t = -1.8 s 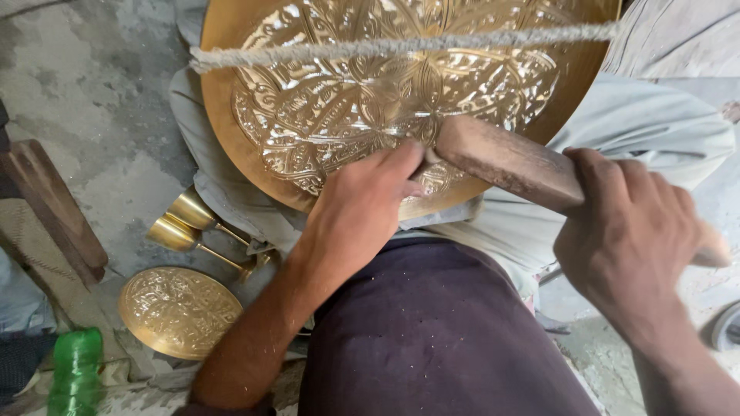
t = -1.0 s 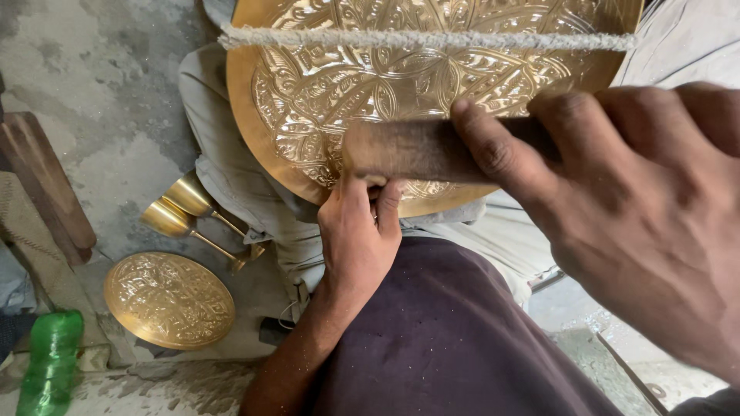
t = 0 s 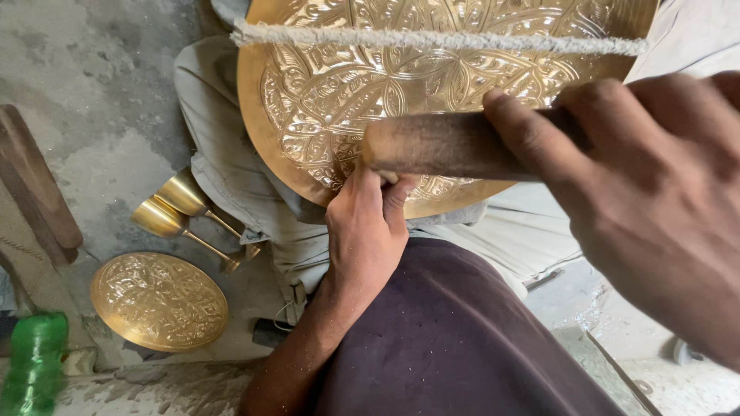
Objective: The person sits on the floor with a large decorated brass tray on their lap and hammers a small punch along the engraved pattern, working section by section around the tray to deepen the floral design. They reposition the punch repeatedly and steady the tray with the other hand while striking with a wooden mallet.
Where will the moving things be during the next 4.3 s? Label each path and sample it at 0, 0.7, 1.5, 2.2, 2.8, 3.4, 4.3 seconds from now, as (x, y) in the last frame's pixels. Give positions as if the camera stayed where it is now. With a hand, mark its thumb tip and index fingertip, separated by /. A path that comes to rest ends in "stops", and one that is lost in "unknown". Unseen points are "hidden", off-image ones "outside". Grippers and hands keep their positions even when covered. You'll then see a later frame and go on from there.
wooden mallet stick: (543, 144) (541, 122) (524, 131) (530, 136) (576, 147) (625, 152) (584, 226)
small metal punch: (386, 180) (385, 180) hidden hidden (380, 199) (405, 166) (437, 170)
left hand: (410, 178)/(390, 164) (411, 176)/(389, 173) (406, 181)/(387, 175) (408, 182)/(381, 165) (404, 186)/(385, 168) (434, 182)/(417, 166) (438, 190)/(450, 153)
right hand: (567, 136)/(511, 78) (571, 119)/(546, 43) (573, 130)/(524, 55) (561, 120)/(522, 63) (583, 158)/(555, 94) (618, 194)/(656, 132) (574, 235)/(596, 216)

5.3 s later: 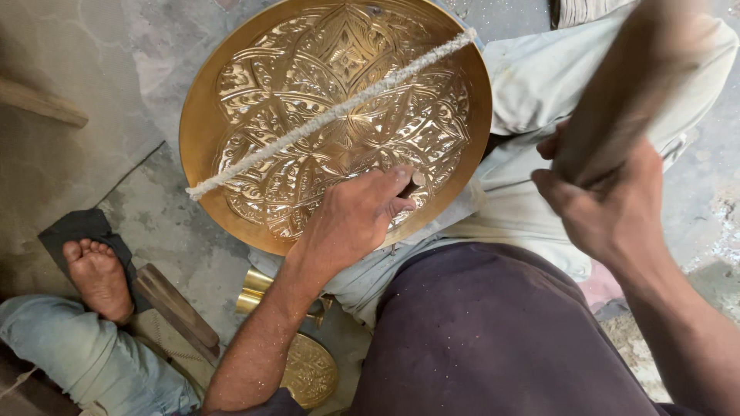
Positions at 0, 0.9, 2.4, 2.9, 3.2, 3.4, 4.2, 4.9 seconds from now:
wooden mallet stick: (613, 110) (594, 134) (579, 172) (542, 163) (509, 138) (518, 130) (527, 102) (533, 168)
small metal punch: (410, 186) (413, 187) (417, 191) (370, 193) (371, 193) (373, 190) (378, 188) (382, 192)
left hand: (401, 203)/(410, 173) (397, 204)/(413, 170) (397, 205)/(418, 171) (386, 206)/(376, 181) (387, 205)/(375, 182) (387, 205)/(373, 177) (386, 205)/(374, 181) (385, 206)/(379, 174)
right hand: (546, 167)/(554, 137) (539, 182)/(550, 150) (542, 202)/(550, 170) (547, 175)/(555, 141) (527, 159)/(523, 117) (515, 149)/(523, 108) (533, 158)/(508, 128) (545, 170)/(531, 140)

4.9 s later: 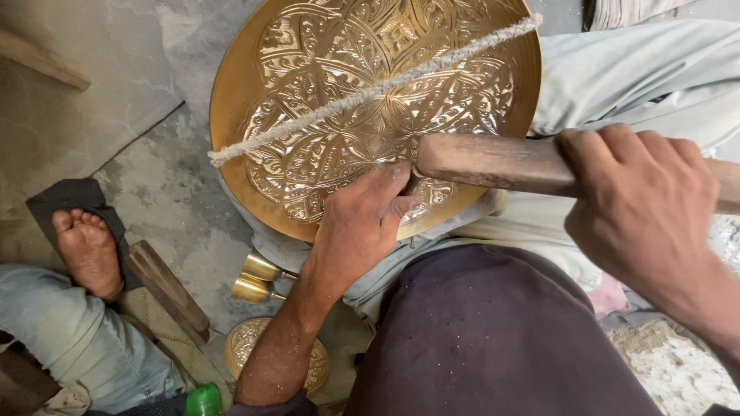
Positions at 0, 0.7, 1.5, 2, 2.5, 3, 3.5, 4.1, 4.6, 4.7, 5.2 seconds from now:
large engraved brass tray: (375, 104) (375, 104) (375, 104) (375, 104) (375, 104) (375, 104) (375, 104) (375, 104) (372, 129) (380, 129) (384, 125)
wooden mallet stick: (578, 169) (613, 198) (666, 140) (580, 150) (568, 154) (622, 183) (590, 219) (602, 217) (586, 244) (582, 242) (566, 236)
small metal punch: (412, 181) (463, 187) (423, 175) (395, 190) (384, 210) (437, 188) (458, 197) (207, 242) (293, 243) (301, 244) (386, 229)
left hand: (413, 197)/(411, 161) (435, 198)/(462, 175) (416, 190)/(424, 161) (416, 193)/(400, 181) (407, 199)/(392, 191) (428, 198)/(436, 171) (428, 198)/(449, 194) (243, 237)/(222, 222) (321, 247)/(316, 244) (330, 248)/(325, 248) (411, 238)/(398, 214)
right hand: (591, 172)/(580, 138) (591, 220)/(625, 186) (584, 198)/(626, 148) (580, 136)/(562, 108) (550, 143)/(541, 107) (612, 174)/(605, 140) (588, 229)/(597, 189) (587, 212)/(622, 179) (441, 193)/(517, 99) (520, 136)/(534, 109) (548, 250)/(603, 211)

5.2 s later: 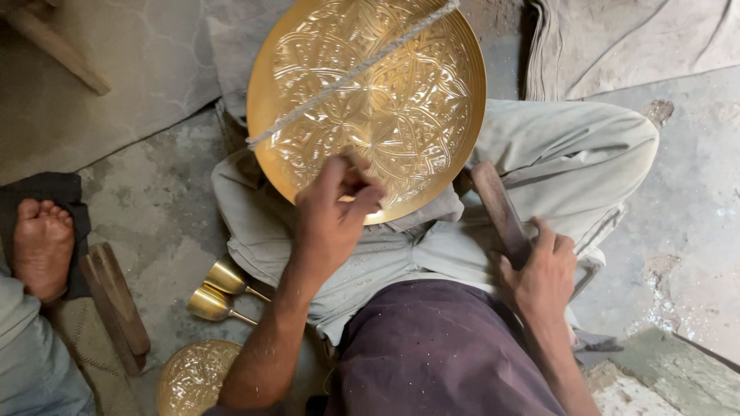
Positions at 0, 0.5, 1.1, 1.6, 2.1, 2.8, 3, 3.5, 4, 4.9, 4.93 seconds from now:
wooden mallet stick: (509, 225) (600, 191) (569, 153) (578, 149) (570, 194) (559, 199) (526, 197) (591, 180) (592, 118) (601, 99) (588, 108)
small metal punch: (360, 177) (448, 146) (449, 154) (449, 160) (448, 167) (443, 177) (443, 182) (424, 135) (451, 134) (452, 140) (452, 142)
left hand: (379, 185)/(370, 167) (449, 171)/(452, 133) (430, 169)/(450, 146) (431, 170)/(448, 150) (428, 174)/(446, 159) (432, 195)/(442, 172) (426, 195)/(439, 178) (435, 162)/(423, 141) (453, 157)/(449, 115) (446, 159)/(454, 132) (443, 160)/(452, 137)
right hand: (498, 251)/(539, 215) (543, 239)/(568, 204) (552, 186)/(574, 149) (544, 197)/(569, 166) (545, 220)/(558, 204) (539, 229)/(545, 216) (536, 229)/(544, 207) (556, 234)/(587, 207) (579, 179)/(607, 150) (565, 157)/(560, 143) (569, 159)/(565, 140)

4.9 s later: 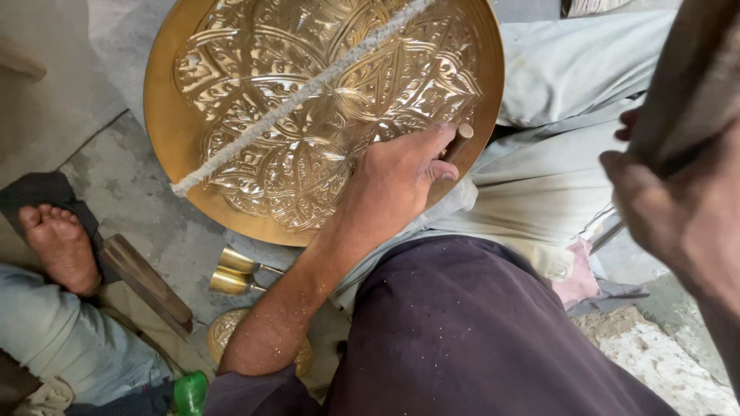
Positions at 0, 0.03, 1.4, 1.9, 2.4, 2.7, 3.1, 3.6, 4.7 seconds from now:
wooden mallet stick: (688, 92) (663, 103) (592, 148) (593, 149) (596, 154) (596, 144) (629, 154) (637, 161) (621, 168)
small metal punch: (456, 141) (456, 141) (452, 149) (460, 150) (458, 153) (456, 155) (455, 158) (456, 164) (448, 174)
left hand: (448, 164)/(457, 131) (444, 165)/(455, 135) (447, 163)/(460, 128) (459, 184)/(460, 144) (451, 188)/(451, 153) (447, 184)/(450, 148) (428, 170)/(454, 146) (425, 176)/(456, 152) (420, 182)/(449, 159)
right hand: (614, 150)/(609, 135) (620, 151)/(617, 129) (621, 163)/(641, 119) (613, 177)/(635, 135) (636, 168)/(632, 141) (613, 177)/(612, 147) (590, 192)/(609, 154) (581, 191)/(617, 143) (571, 209)/(618, 161)

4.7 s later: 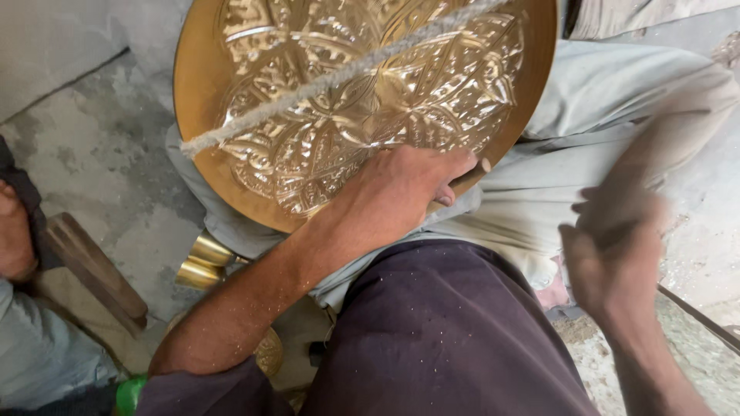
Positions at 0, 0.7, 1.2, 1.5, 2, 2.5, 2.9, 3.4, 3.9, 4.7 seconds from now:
wooden mallet stick: (630, 185) (629, 195) (573, 223) (590, 219) (549, 236) (563, 233) (573, 229) (529, 245) (576, 245) (518, 250)
small metal punch: (471, 174) (466, 183) (461, 187) (462, 190) (459, 193) (457, 198) (453, 199) (452, 204) (452, 210) (442, 218)
left hand: (441, 180)/(472, 160) (442, 189)/(465, 177) (460, 198)/(448, 190) (451, 199)/(445, 192) (432, 195)/(443, 194) (427, 198)/(450, 194) (431, 201)/(438, 198) (422, 207)/(437, 203) (434, 206)/(441, 208) (421, 218)/(429, 216)
right hand: (578, 220)/(628, 177) (575, 239)/(615, 203) (565, 252)/(587, 217) (570, 251)/(595, 217) (563, 264)/(574, 224) (554, 258)/(589, 226) (556, 262)/(584, 221) (546, 271)/(562, 232) (545, 272)/(587, 240) (533, 270)/(545, 239)

